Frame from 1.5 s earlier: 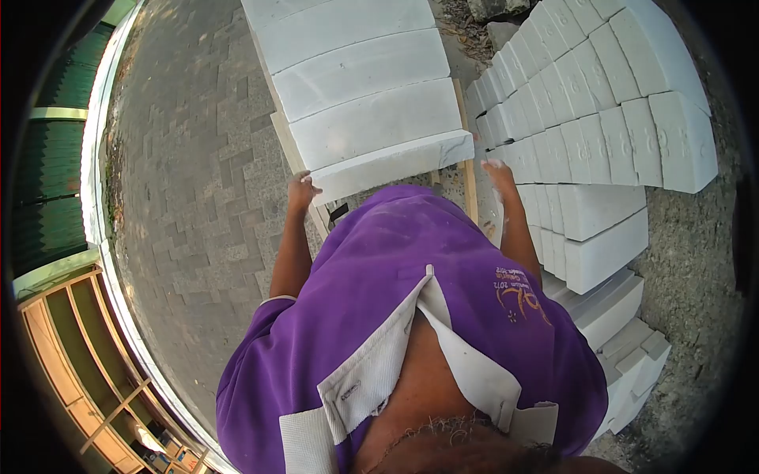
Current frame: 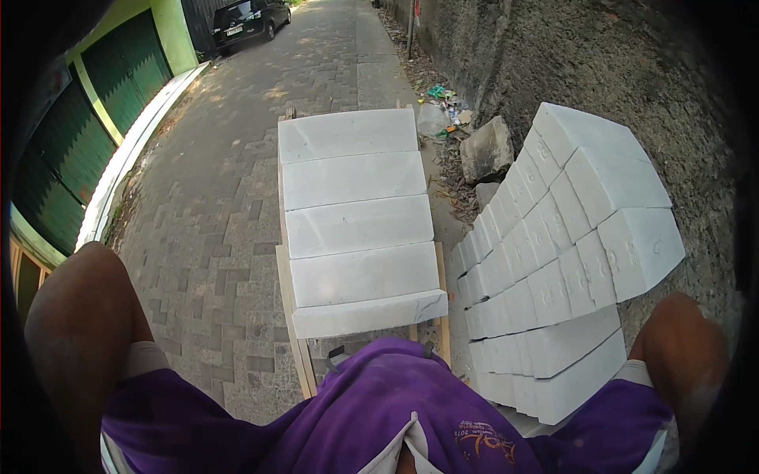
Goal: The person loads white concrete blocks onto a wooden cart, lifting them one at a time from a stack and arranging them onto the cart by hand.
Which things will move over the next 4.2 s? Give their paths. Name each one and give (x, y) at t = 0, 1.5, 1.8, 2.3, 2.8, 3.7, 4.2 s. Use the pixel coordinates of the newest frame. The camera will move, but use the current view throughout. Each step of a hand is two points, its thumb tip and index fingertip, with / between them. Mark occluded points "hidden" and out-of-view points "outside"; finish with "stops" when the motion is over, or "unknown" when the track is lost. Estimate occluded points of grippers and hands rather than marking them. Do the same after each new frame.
white concrete block with rough patch: (645, 246) (645, 246) (645, 246) (645, 246) (645, 246) (645, 246) (647, 266)
right hand: outside (572, 274)/(571, 271) (591, 292)/(592, 289) (608, 328)/(610, 324) (669, 311)/(668, 309) (641, 286)/(670, 282) (673, 308)/(670, 291)

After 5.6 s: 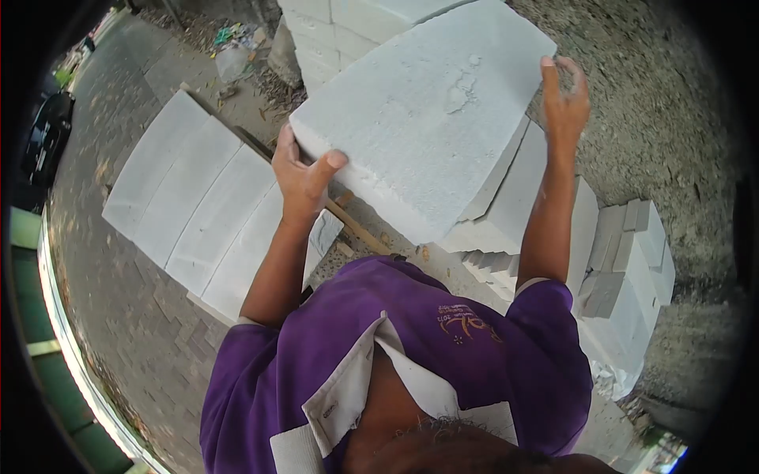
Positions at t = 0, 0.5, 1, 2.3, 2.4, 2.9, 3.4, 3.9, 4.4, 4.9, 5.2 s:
white concrete block with rough patch: (433, 116) (426, 102) (397, 128) (194, 273) (198, 271) (199, 276) (153, 243) (150, 231) (157, 235) (144, 227) (145, 228)
left hand: (345, 153)/(314, 112) (328, 159)/(298, 144) (302, 177)/(306, 152) (136, 295)/(160, 279) (141, 307)/(163, 293) (184, 374)/(188, 353) (178, 314)/(178, 308) (182, 300)/(182, 286) (196, 300)/(202, 288) (182, 301)/(190, 288) (185, 300)/(193, 289)
right hand: (546, 62)/(559, 59) (519, 12)/(527, 26) outside/(515, 15) (300, 111)/(338, 121) (279, 125)/(315, 128) (173, 190)/(192, 171) (103, 199)/(109, 178) (100, 197)/(102, 180) (105, 194)/(103, 174) (105, 175)/(118, 158) (104, 179)/(115, 160)

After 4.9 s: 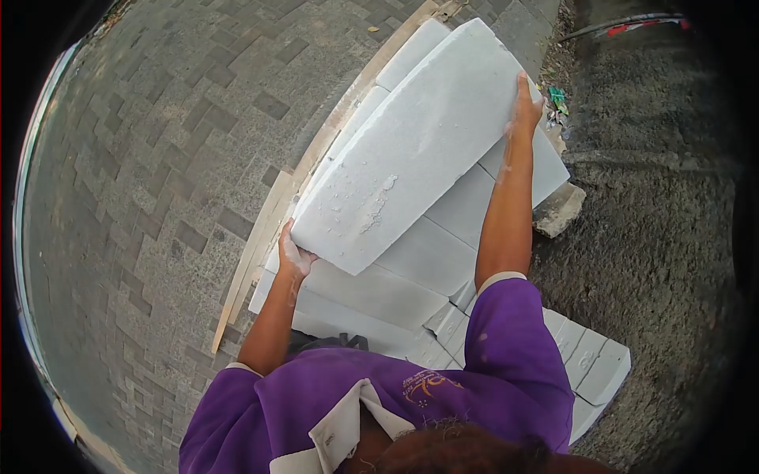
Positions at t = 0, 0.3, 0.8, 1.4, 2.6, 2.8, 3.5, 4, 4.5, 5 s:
white concrete block with rough patch: (415, 145) (413, 146) (408, 147) (375, 194) (357, 205) (358, 212) (355, 208) (354, 217) (349, 218) (350, 223)
left hand: (290, 217)/(308, 215) (291, 220)/(307, 218) (289, 219)/(306, 218) (279, 248)/(276, 244) (291, 277)/(271, 249) (285, 269)/(268, 244) (290, 281)/(272, 259) (284, 304)/(270, 266) stops
right hand: (524, 74)/(531, 89) (519, 71)/(530, 85) (521, 64)/(519, 69) (482, 100)/(490, 108) (367, 227)/(375, 223) (366, 233)/(373, 229) (360, 239)/(376, 233) (330, 290)/(335, 292) (319, 290)/(324, 288) (318, 295)/(322, 289)

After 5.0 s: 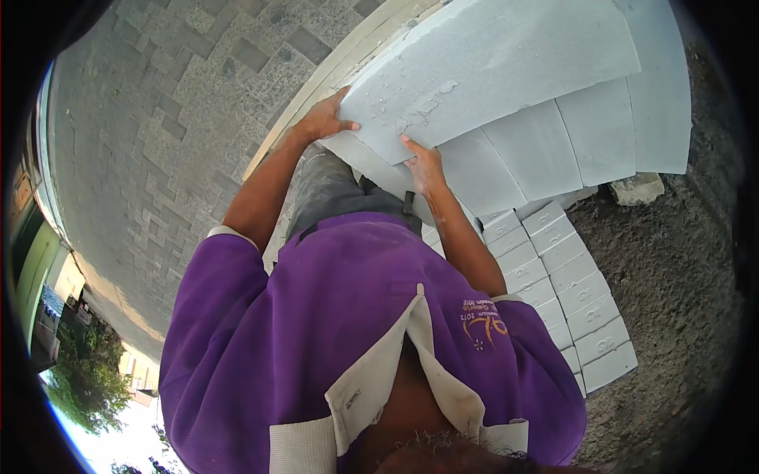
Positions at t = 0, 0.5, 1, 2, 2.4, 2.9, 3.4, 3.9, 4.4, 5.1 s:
smooth white concrete block: hidden (557, 381) (557, 381) (557, 381) (557, 381) (557, 381) (567, 370) stops
left hand: (356, 129)/(348, 88) (358, 132)/(349, 95) (348, 162)/(344, 136) (436, 259)/(435, 229) (567, 389)/(581, 372) (554, 406)/(579, 394) (568, 406)/(584, 387) (567, 410)/(580, 389) (572, 406)/(582, 385) (580, 397)/(593, 372)
right hand: (407, 137)/(410, 131) (472, 187)/(481, 182) (480, 317)/(481, 302) (475, 428)/(479, 425) (503, 412)/(504, 409) (505, 407)/(506, 403) (504, 406)/(505, 404) (524, 413)/(534, 423) (539, 408)/(547, 422) (541, 412)/(546, 420)

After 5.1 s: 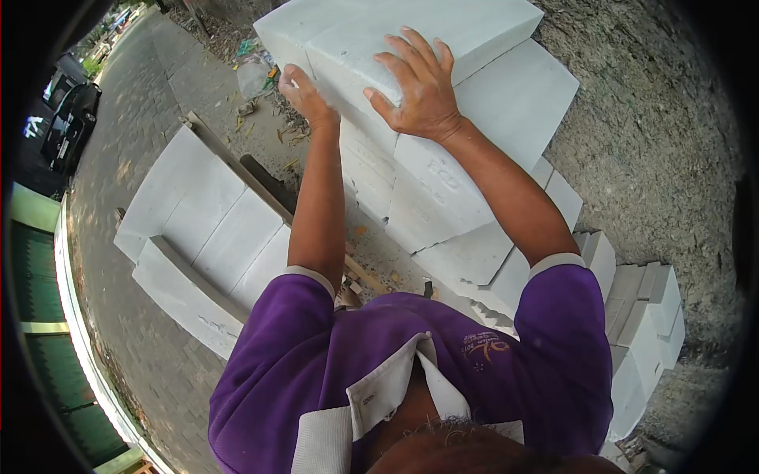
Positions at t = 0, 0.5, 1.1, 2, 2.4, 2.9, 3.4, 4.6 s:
smooth white concrete block: (421, 45) (402, 55) (435, 44) (399, 134) (426, 111) (373, 160) (370, 154) (221, 274)
left hand: (291, 64)/(296, 66) (299, 35)/(286, 33) (352, 46)/(328, 51) (260, 217)/(258, 189) (263, 241)/(285, 205) (194, 268)/(230, 227) (218, 246)/(251, 221) (215, 367)/(216, 346)
right hand: (374, 91)/(380, 58) (393, 71)/(406, 30) (434, 44)/(460, 39) (482, 11)/outside (477, 3)/(491, 16) (485, 25)/(508, 36) outside/(505, 18) (161, 189)/(181, 173)

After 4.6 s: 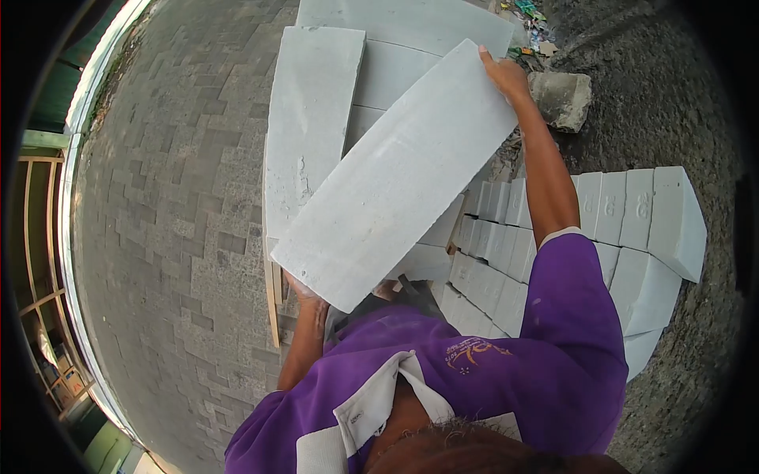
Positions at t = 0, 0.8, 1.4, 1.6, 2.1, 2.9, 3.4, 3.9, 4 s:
smooth white concrete block: (397, 175) (406, 134) (406, 148) (403, 153) (391, 169) (385, 145) stops
left hand: (283, 253)/(306, 229) (351, 210)/(365, 197) (312, 260)/(315, 277) (306, 252)/(315, 263) (306, 250)/(319, 260) (305, 249)/(269, 250) (316, 238)/(282, 232) (598, 323)/(609, 303) (625, 345)/(636, 329)
right hand: (480, 49)/(496, 64) (404, 2)/outside (401, 1)/(421, 1) (394, 8)/(417, 4) (380, 34)/(402, 29) (427, 212)/(440, 201) (628, 370)/(633, 360) (638, 365)/(636, 371) (643, 359)/(640, 367)

